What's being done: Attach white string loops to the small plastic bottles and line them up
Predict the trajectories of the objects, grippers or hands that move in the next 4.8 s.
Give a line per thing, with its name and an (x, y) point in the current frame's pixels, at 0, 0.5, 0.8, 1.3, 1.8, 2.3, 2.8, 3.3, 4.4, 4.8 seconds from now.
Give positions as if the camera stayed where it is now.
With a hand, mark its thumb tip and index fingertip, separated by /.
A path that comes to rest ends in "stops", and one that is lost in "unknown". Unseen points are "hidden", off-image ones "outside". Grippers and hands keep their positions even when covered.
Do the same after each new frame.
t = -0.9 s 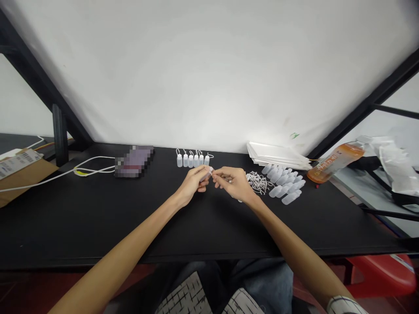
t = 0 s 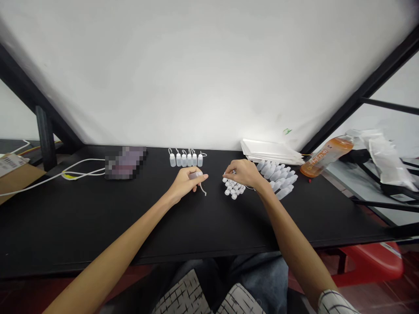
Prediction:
small translucent plastic bottle: (195, 175) (196, 175) (197, 167) (201, 173) (200, 176) (199, 181) (201, 180) stops
small white bottle cap: (225, 180) (215, 181) (213, 178) (208, 172) (206, 173) (204, 176) (207, 179) stops
left hand: (209, 174)/(202, 180) (211, 177)/(206, 175) (202, 168)/(205, 166) (203, 172)/(204, 171) (203, 172)/(202, 172) (204, 175)/(202, 171) (205, 178)/(206, 173) (206, 178)/(207, 172) (205, 175)/(209, 169) (210, 174)/(209, 169)
right hand: (225, 175)/(226, 177) (213, 176)/(217, 179) (211, 183)/(213, 183) (208, 175)/(207, 170) (204, 176)/(204, 171) (204, 175)/(202, 177) (206, 172)/(212, 181) (206, 171)/(213, 187) (207, 170)/(211, 181) (207, 170)/(214, 184)

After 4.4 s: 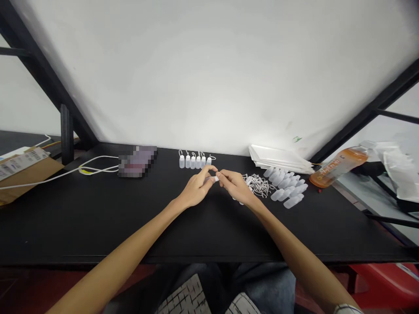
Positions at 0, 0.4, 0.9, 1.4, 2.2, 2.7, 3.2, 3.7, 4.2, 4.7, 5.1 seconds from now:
small translucent plastic bottle: (210, 181) (211, 182) (213, 180) (214, 180) (211, 176) (203, 171) (203, 173) (205, 177) (205, 180) (206, 180) (207, 184)
white string loop: hidden hidden hidden hidden (222, 184) (215, 173) (213, 171) (216, 171) (218, 181) (219, 185) (218, 188)
small white bottle cap: (216, 179) (217, 182) (218, 180) (218, 179) (218, 172) (205, 166) (205, 167) (210, 173) hidden hidden hidden
left hand: (214, 178)/(218, 173) (220, 178)/(219, 173) (219, 179)/(221, 170) (217, 182)/(220, 185) (216, 178)/(217, 175) (211, 171)/(207, 168) (210, 173)/(207, 170) (214, 174)/(211, 182) (214, 177)/(205, 187) (214, 180)/(207, 190) (214, 182)/(209, 191)
right hand: (217, 174)/(219, 185) (217, 173)/(222, 187) (217, 174)/(223, 186) (218, 173)/(226, 186) (223, 169)/(226, 179) (222, 173)/(221, 172) (221, 170)/(217, 170) (220, 172)/(214, 173) (222, 176)/(216, 170) (222, 180)/(214, 169) (221, 182)/(212, 172)

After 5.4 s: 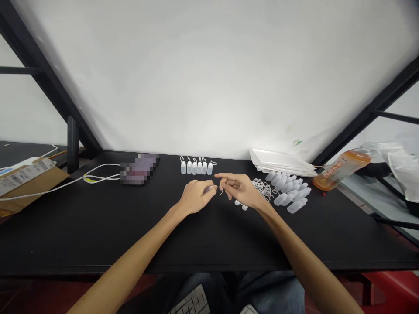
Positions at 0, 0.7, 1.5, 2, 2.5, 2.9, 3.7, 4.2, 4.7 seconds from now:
small translucent plastic bottle: (208, 189) (209, 189) (210, 187) (211, 185) (212, 185) (224, 178) (216, 170) stops
white string loop: (220, 193) (218, 194) (212, 199) (221, 188) (223, 181) (231, 168) (219, 161) stops
small white bottle cap: hidden hidden hidden (216, 183) (218, 182) (227, 173) (218, 166) stops
left hand: (215, 187)/(210, 196) (212, 186)/(209, 196) (208, 181)/(206, 200) (217, 180)/(218, 189) (220, 189)/(218, 188) (215, 187)/(216, 184) (215, 193)/(216, 194) (215, 193)/(216, 196) (217, 195)/(217, 198)
right hand: (222, 185)/(213, 177) (220, 188)/(212, 177) (217, 192)/(208, 180) (223, 180)/(219, 173) (222, 176)/(221, 179) (231, 168)/(229, 169) (220, 160)/(219, 162) (240, 151)/(240, 152) (281, 170)/(282, 170)

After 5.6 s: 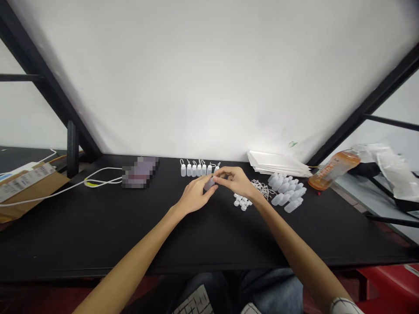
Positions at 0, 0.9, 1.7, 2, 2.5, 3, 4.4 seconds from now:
white string loop: hidden hidden (247, 171) (235, 172) (219, 181) (218, 184) (211, 192)
left hand: (216, 185)/(217, 176) (211, 185)/(213, 181) (211, 186)/(215, 178) (213, 187)/(213, 179) (217, 187)/(216, 185) (215, 187)/(217, 186) (210, 179)/(206, 192)
right hand: (212, 179)/(212, 179) (239, 182)/(240, 185) (245, 167)/(245, 170) (234, 169)/(233, 170) (221, 180)/(216, 181) (217, 183)/(213, 182) (212, 192)/(206, 191)

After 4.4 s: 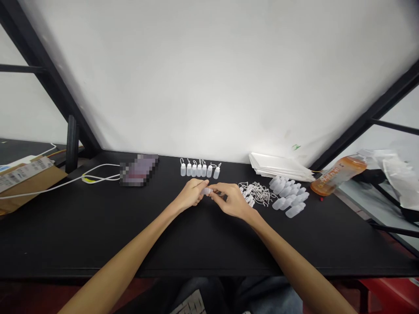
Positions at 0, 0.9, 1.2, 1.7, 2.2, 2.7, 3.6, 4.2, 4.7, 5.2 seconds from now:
small translucent plastic bottle: (205, 191) (210, 182) (210, 183) (208, 184) (208, 186) (206, 182) (210, 185) (207, 181) (207, 191) (208, 193)
white string loop: (211, 193) (217, 182) (219, 184) (218, 184) (218, 186) (216, 183) (216, 186) (217, 180) (210, 184) (210, 184)
small white bottle cap: hidden hidden hidden hidden hidden hidden hidden (235, 186) (231, 179) (214, 189)
left hand: (210, 180)/(206, 193) (213, 177)/(214, 180) (215, 180)/(216, 182) (217, 185)/(215, 184) (215, 189)/(215, 186) (213, 186)/(215, 180) (210, 186)/(214, 183) (207, 183)/(214, 182) (211, 176)/(209, 184) (213, 178)/(210, 186)
right hand: (211, 193)/(206, 192) (214, 185)/(213, 183) (215, 185)/(214, 183) (215, 187)/(210, 181) (213, 188)/(211, 178) (215, 185)/(209, 175) (214, 187)/(210, 184) (237, 181)/(239, 181) (235, 176)/(234, 177) (214, 187)/(216, 188)

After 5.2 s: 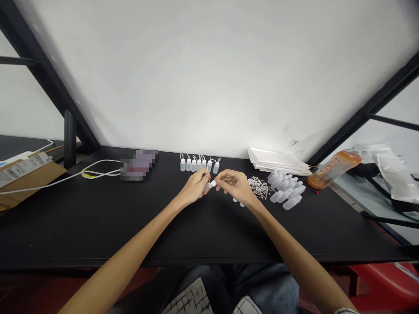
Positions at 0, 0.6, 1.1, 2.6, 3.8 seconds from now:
left hand: (213, 172)/(209, 180) (210, 172)/(210, 181) (206, 169)/(206, 178) (203, 168)/(200, 178) (206, 171)/(202, 180)
right hand: (214, 181)/(216, 182) (213, 189)/(212, 182) (211, 181)/(213, 191) (208, 188)/(209, 186) (210, 186)/(213, 196)

